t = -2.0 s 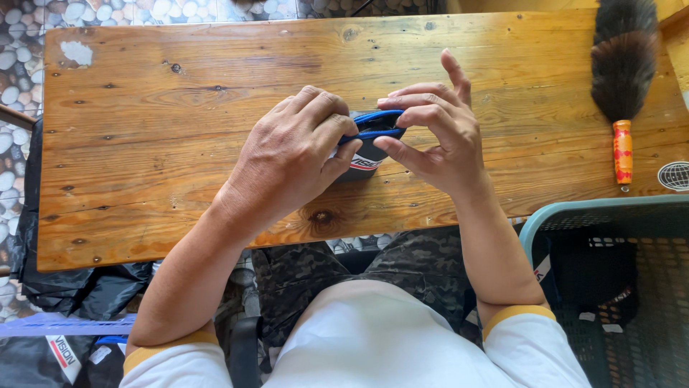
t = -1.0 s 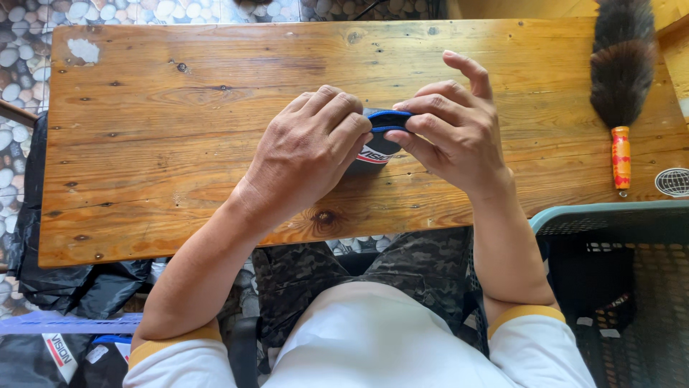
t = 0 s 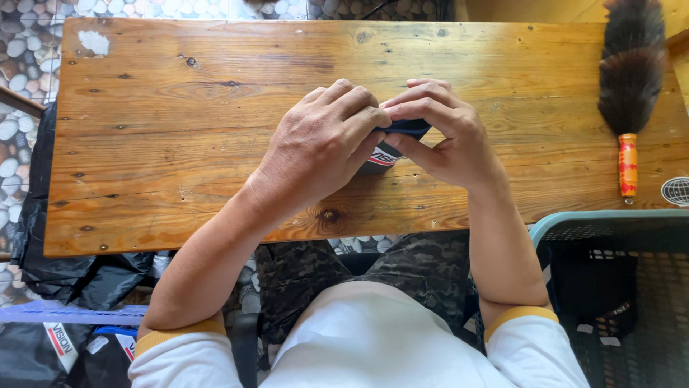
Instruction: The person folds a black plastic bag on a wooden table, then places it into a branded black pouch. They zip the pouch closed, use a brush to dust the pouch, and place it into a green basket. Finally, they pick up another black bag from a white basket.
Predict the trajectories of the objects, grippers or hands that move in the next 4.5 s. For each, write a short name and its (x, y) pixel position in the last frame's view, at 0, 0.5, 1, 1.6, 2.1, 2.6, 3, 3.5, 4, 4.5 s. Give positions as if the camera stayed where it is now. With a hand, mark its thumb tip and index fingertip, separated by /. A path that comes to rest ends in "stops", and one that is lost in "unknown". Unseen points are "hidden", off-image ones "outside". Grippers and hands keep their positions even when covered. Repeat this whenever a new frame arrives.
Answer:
black VISION pouch with blue zipper: (383, 149) (356, 141) stops
left hand: (386, 127)/(383, 120) (336, 121)/(330, 108) (330, 120)/(326, 127) (317, 121)/(339, 114) (322, 104)/(340, 108) (318, 112)/(337, 116) (314, 103)/(327, 113) (315, 97)/(320, 111) (310, 104)/(329, 114) (310, 99)/(334, 106)
right hand: (385, 137)/(386, 121) (384, 131)/(385, 118) (383, 129)/(384, 116) (382, 127)/(384, 113) (382, 123)/(385, 106) (379, 129)/(383, 111) (380, 126)/(384, 109) (379, 125)/(383, 111) (375, 125)/(380, 111) (376, 123)/(381, 105)

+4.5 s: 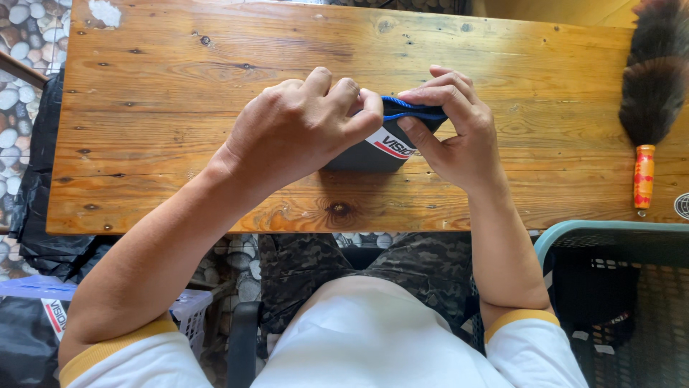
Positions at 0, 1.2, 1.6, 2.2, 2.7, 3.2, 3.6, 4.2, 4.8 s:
black VISION pouch with blue zipper: (377, 138) (364, 136) (365, 138) (368, 138) (373, 143) (374, 141) (369, 140) (359, 132) (408, 113)
left hand: (332, 89)/(358, 98) (329, 100)/(336, 107) (332, 104)/(350, 105) (334, 108)/(343, 107) (341, 101)/(358, 105) (342, 97)/(358, 105) (351, 99)/(362, 101) (365, 138)/(353, 106) (396, 133)/(389, 117)
right hand: (397, 118)/(405, 100) (369, 135)/(374, 116) (368, 131)/(377, 113) (363, 127)/(375, 119) (368, 127)/(380, 116) (375, 128)/(393, 115) (366, 121)/(381, 97) (370, 108)/(373, 106) (385, 117)/(394, 117)

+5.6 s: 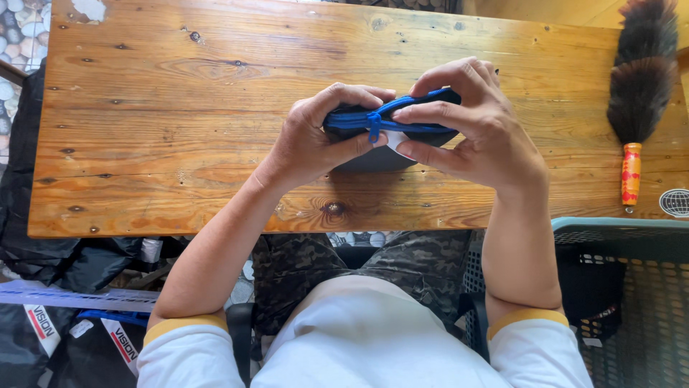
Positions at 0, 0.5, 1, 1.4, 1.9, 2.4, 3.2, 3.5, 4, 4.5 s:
black VISION pouch with blue zipper: (388, 131) (385, 133) (385, 132) (384, 131) (383, 135) (381, 136) (385, 139) (385, 138) (390, 142) (410, 130)
left hand: (384, 139)/(378, 110) (385, 137)/(380, 112) (383, 137)/(378, 113) (381, 135)/(378, 112) (383, 130)/(377, 117) (381, 127)/(375, 114) (358, 115)/(371, 111) (349, 108)/(359, 112) (368, 101)/(387, 104) (392, 95)/(395, 98)
right hand: (396, 144)/(396, 117) (391, 143)/(396, 124) (395, 145)/(386, 120) (392, 146)/(389, 125) (391, 128)/(389, 122) (387, 122)/(391, 108) (387, 118)/(391, 109) (387, 120)/(390, 109) (387, 124)/(400, 106) (441, 131)/(454, 101)

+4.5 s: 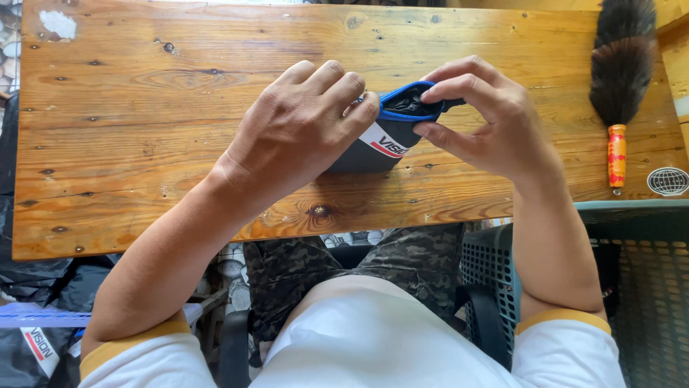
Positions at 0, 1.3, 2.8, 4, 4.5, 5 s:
black VISION pouch with blue zipper: (384, 131) (397, 135) (363, 78) (353, 84) (361, 80) (359, 82)
feather duster with orange handle: (620, 92) (620, 92) (620, 92) (486, 73) (389, 141) (467, 46)
left hand: (362, 97)/(364, 100) (388, 100)/(403, 98) (343, 89)/(313, 55) (305, 60)/(286, 45) (309, 65)/(291, 48) (319, 69)/(293, 88)
right hand: (417, 129)/(426, 99) (417, 122)/(421, 104) (412, 67)/(417, 77) (498, 136)/(504, 110) (455, 198)/(456, 160) (460, 82)/(471, 94)

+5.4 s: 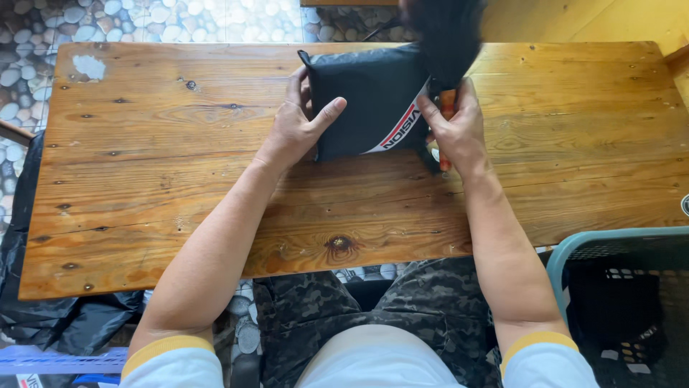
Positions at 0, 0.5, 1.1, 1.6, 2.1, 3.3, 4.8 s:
black VISION pouch with blue zipper: (368, 101) (363, 92) (336, 91) (361, 86) (346, 130) (351, 118) (369, 113)
feather duster with orange handle: (449, 54) (490, 55) (391, 98) (472, 58) (413, 92) (453, 84) (604, 98)
left hand: (343, 102)/(323, 71) (322, 116)/(328, 82) (306, 107)/(325, 83) (328, 112)/(313, 72) (281, 66)/(319, 76) (326, 94)/(318, 78) (342, 106)/(334, 90)
right hand: (421, 98)/(440, 98) (465, 89)/(469, 80) (448, 111)/(463, 133) (487, 86)/(491, 116) (498, 88)/(497, 121) (500, 80)/(503, 130) (611, 128)/(625, 132)

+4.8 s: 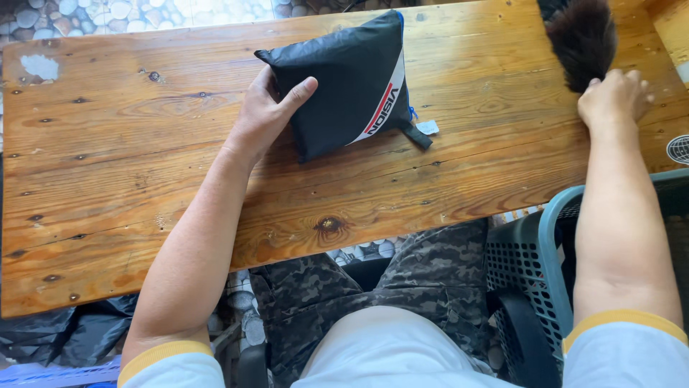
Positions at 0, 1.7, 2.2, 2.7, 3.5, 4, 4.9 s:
black VISION pouch with blue zipper: (344, 86) outside outside (669, 337) (657, 314) outside hidden
feather duster with orange handle: (586, 48) hidden hidden hidden hidden (638, 135) hidden
left hand: (314, 81)/(305, 66) (667, 301)/(628, 286) (659, 349)/(614, 310) (626, 360)/(602, 331) (649, 343)/(643, 315) (533, 225)/(523, 220) (266, 343)/(276, 339)

